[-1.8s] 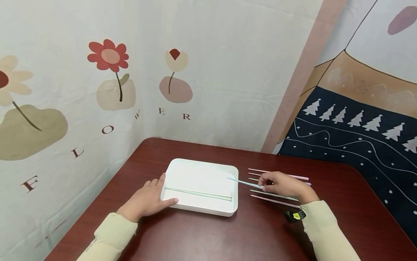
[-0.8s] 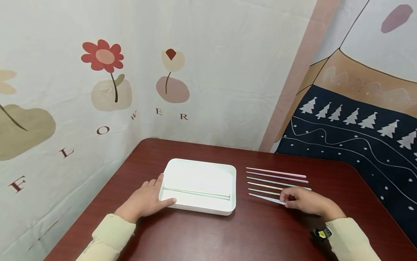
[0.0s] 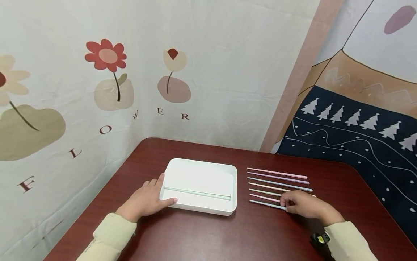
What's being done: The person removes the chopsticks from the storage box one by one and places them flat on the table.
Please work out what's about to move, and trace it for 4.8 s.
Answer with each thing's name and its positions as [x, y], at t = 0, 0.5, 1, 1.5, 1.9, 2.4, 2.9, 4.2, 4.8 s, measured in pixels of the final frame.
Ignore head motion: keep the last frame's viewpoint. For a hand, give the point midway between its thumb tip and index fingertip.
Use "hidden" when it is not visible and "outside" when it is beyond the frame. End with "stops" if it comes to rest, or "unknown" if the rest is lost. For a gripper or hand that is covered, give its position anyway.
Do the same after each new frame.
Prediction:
right hand: [278, 209] [279, 209] [269, 198] [238, 185] [217, 178] [202, 182] [195, 186] [194, 190] [193, 190]

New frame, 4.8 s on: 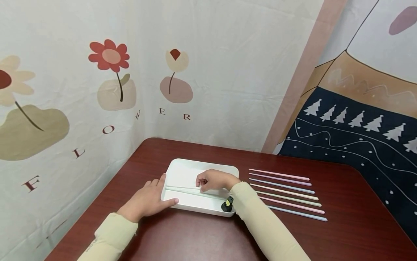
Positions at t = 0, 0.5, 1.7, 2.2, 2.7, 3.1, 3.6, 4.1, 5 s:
cream chopstick: [199, 188] [199, 188] [207, 179] [228, 180] [253, 187] [273, 197] [286, 210] [290, 218] [290, 222]
right hand: [194, 190] [195, 188] [204, 179] [224, 181] [250, 187] [268, 198] [280, 208] [283, 217] [283, 217]

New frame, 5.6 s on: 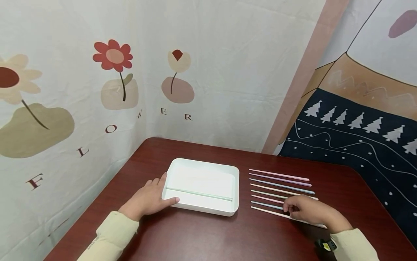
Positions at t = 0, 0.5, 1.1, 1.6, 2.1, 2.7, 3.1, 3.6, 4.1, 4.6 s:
pale green chopstick: [199, 194] [199, 194] [199, 194] [199, 194] [199, 194] [199, 193] [199, 192] [199, 191] [199, 185] [205, 180]
right hand: [282, 214] [261, 198] [229, 186] [208, 180] [198, 185] [193, 194] [193, 193] [194, 191] [196, 185] [201, 181]

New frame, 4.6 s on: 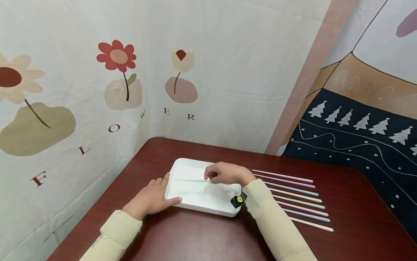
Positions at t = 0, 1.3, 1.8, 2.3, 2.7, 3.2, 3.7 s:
pale green chopstick: [208, 181] [264, 192] [284, 209] [292, 220] [293, 223] stops
right hand: [204, 181] [258, 194] [277, 210] [286, 222] stops

